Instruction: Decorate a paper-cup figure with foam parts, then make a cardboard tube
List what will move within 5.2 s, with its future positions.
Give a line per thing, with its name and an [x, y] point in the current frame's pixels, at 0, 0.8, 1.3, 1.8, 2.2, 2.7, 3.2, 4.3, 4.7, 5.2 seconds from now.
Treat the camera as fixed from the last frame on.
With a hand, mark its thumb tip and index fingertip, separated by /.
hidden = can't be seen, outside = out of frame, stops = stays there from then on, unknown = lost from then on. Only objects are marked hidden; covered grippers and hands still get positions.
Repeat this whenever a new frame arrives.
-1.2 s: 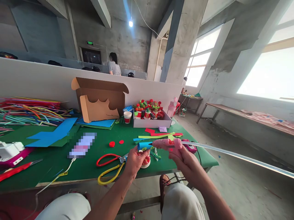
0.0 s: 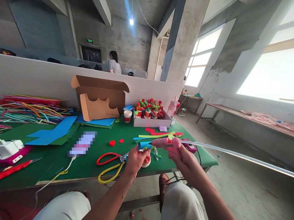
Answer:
paper-cup figure with blue tube head: [146, 156] [145, 156] [145, 156] [145, 156] [146, 156] [145, 156] [145, 156] [139, 150] [139, 147] [143, 149]
left hand: [152, 149]/[150, 148] [153, 149]/[150, 149] [152, 148]/[150, 149] [152, 149]/[151, 149] [153, 149]/[150, 149] [152, 149]/[151, 149] [152, 149]/[151, 149] [143, 141]/[140, 143] [143, 137]/[141, 141] [145, 145]/[144, 143]
right hand: [170, 151]/[167, 146] [170, 151]/[167, 148] [170, 151]/[165, 144] [170, 151]/[167, 147] [170, 151]/[167, 150] [170, 151]/[167, 149] [170, 152]/[168, 150] [170, 146]/[173, 153] [156, 141]/[158, 140] [145, 138]/[145, 136]

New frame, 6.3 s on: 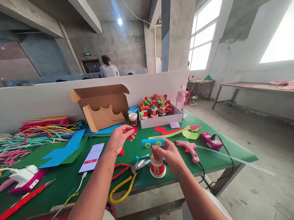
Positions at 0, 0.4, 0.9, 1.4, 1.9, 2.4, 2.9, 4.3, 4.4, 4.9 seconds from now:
flat red foam circle: [135, 130] [145, 134] [144, 134] [143, 131] [141, 135] [141, 128] [141, 133] [151, 141] stops
left hand: [137, 129]/[136, 131] [147, 132]/[145, 133] [145, 131]/[141, 134] [143, 131]/[137, 133] [143, 130]/[140, 129] [140, 129]/[136, 132] [142, 131]/[143, 130] [150, 137]/[153, 140] stops

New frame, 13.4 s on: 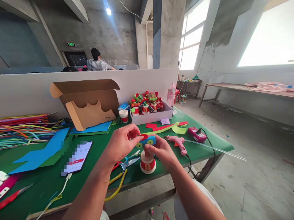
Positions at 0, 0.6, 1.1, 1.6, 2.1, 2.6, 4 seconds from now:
flat red foam circle: [144, 137] [145, 137] [145, 138] [149, 137] [148, 136] [149, 137] [150, 132]
left hand: [145, 136]/[140, 138] [149, 136]/[143, 141] [148, 138]/[143, 140] [152, 136]/[147, 140] [151, 136]/[148, 139] [154, 138]/[149, 141] [148, 132]/[146, 133]
right hand: [145, 144]/[145, 142] [145, 144]/[145, 140] [145, 145]/[145, 139] [149, 144]/[154, 134] [154, 138]/[159, 135] [151, 137]/[151, 144] [153, 136]/[151, 142]

